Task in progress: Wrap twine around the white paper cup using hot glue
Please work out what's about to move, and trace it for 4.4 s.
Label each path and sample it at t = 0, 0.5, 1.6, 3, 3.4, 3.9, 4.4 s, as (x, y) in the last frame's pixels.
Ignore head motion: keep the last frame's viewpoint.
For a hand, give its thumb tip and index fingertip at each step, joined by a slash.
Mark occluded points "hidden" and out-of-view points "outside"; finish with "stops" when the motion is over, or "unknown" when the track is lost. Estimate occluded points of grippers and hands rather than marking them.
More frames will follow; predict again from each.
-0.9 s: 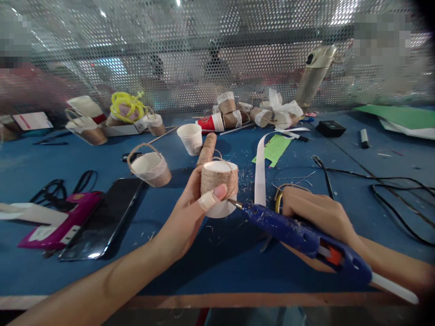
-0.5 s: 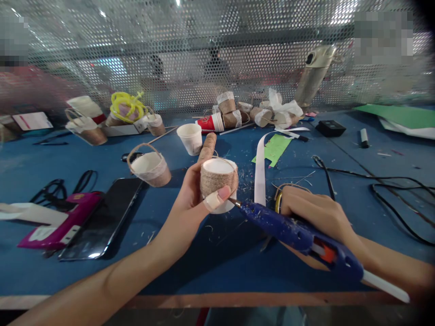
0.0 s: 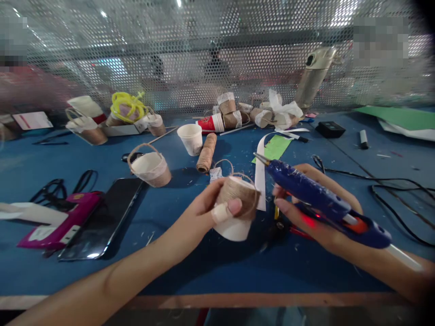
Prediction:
twine-wrapped white paper cup: (237, 208) (250, 239) (228, 199) (241, 205) (242, 203) (237, 200) (240, 203)
blue hot glue gun: (323, 201) (322, 205) (310, 196) (303, 189) (303, 190) (301, 196) (301, 194)
left hand: (242, 199)/(242, 183) (260, 223)/(265, 207) (236, 184)/(229, 176) (236, 194)/(238, 172) (236, 191)/(238, 169) (240, 191)/(238, 172) (237, 193)/(243, 177)
right hand: (280, 201)/(284, 194) (277, 217)/(286, 210) (267, 214)/(276, 205) (264, 207)/(277, 202) (261, 213)/(277, 200) (264, 206)/(272, 202) (266, 207)/(273, 203)

